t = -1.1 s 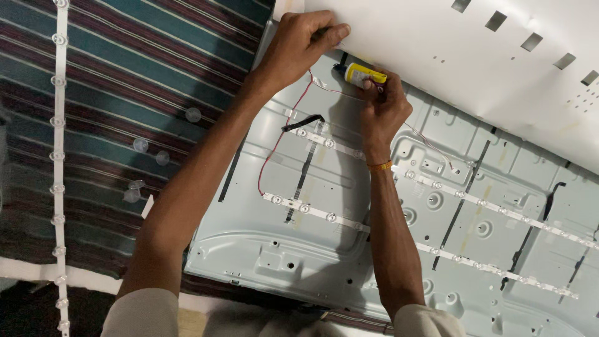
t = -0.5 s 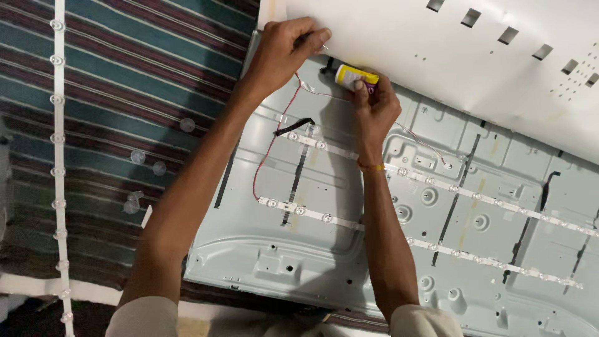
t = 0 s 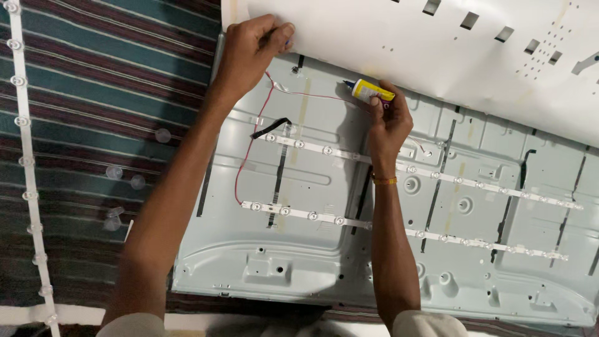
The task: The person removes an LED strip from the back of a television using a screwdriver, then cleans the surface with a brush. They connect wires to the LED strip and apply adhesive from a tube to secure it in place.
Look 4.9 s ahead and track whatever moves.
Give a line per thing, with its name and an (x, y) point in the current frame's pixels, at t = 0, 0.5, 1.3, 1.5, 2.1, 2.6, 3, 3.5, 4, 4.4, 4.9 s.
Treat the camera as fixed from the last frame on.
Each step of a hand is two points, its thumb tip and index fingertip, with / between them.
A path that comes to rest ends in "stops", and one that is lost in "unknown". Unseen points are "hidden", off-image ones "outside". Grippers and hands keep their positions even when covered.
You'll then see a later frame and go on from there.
yellow adhesive tube: (371, 92) (377, 98) (371, 99) (383, 100) (422, 114) (414, 114) (414, 113) (459, 130) (483, 140) (479, 136) (478, 135)
small blue tube cap: hidden (282, 46) (282, 47) (280, 45) (273, 43) (271, 45) (268, 44) (259, 39) stops
left hand: (290, 28)/(286, 37) (288, 30)/(277, 47) (285, 30)/(280, 45) (283, 29)/(279, 42) (276, 26)/(273, 42) (275, 30)/(271, 43) (271, 27)/(270, 42) (262, 22)/(263, 39) (254, 23)/(255, 43) (252, 23)/(255, 43) (254, 28)/(256, 45)
right hand: (376, 98)/(382, 84) (380, 101)/(386, 92) (377, 104)/(381, 94) (386, 101)/(391, 93) (426, 116)/(430, 109) (419, 117)/(424, 109) (418, 118)/(423, 109) (461, 133)/(466, 126) (486, 142)/(492, 138) (483, 138)/(490, 133) (482, 137)/(488, 132)

